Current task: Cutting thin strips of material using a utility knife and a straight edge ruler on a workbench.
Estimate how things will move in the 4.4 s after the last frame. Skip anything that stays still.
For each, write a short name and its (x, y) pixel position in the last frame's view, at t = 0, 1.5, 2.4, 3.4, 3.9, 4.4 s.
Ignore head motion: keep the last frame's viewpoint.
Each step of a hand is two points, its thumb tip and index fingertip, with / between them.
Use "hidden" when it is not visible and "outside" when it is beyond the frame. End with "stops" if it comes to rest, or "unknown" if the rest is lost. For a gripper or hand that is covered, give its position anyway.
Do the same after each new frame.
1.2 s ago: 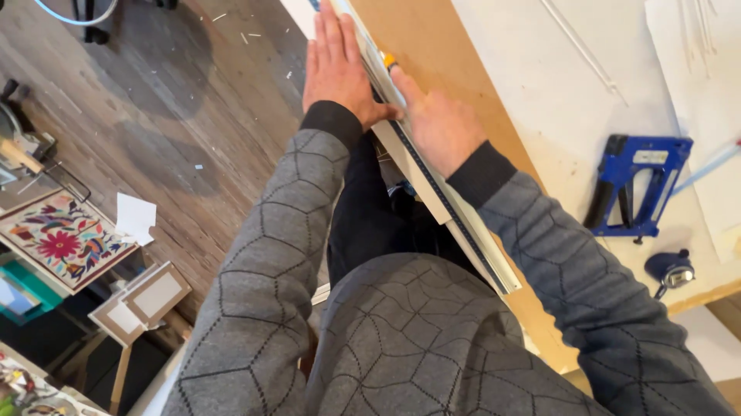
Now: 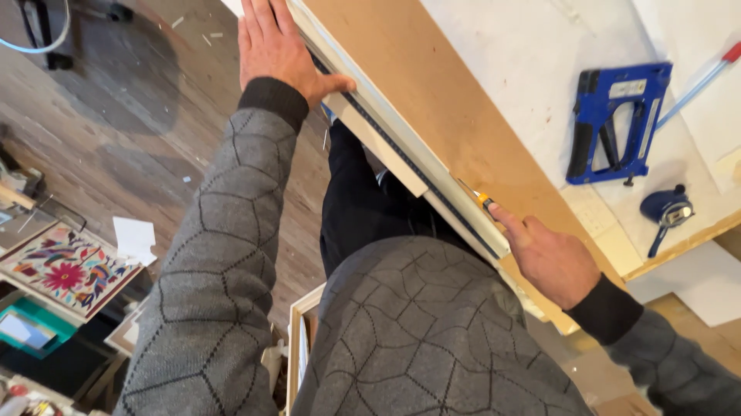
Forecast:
yellow and black utility knife: (485, 202) hidden (372, 85) (452, 175) (465, 191) (484, 200)
left hand: (353, 85)/outside (350, 89)/outside (343, 80)/outside (343, 72)/outside (342, 72)/outside unknown
right hand: (521, 244)/(494, 209) outside (398, 125)/(380, 90) (485, 216)/(458, 181) (500, 234)/(471, 198) (507, 239)/(493, 202)

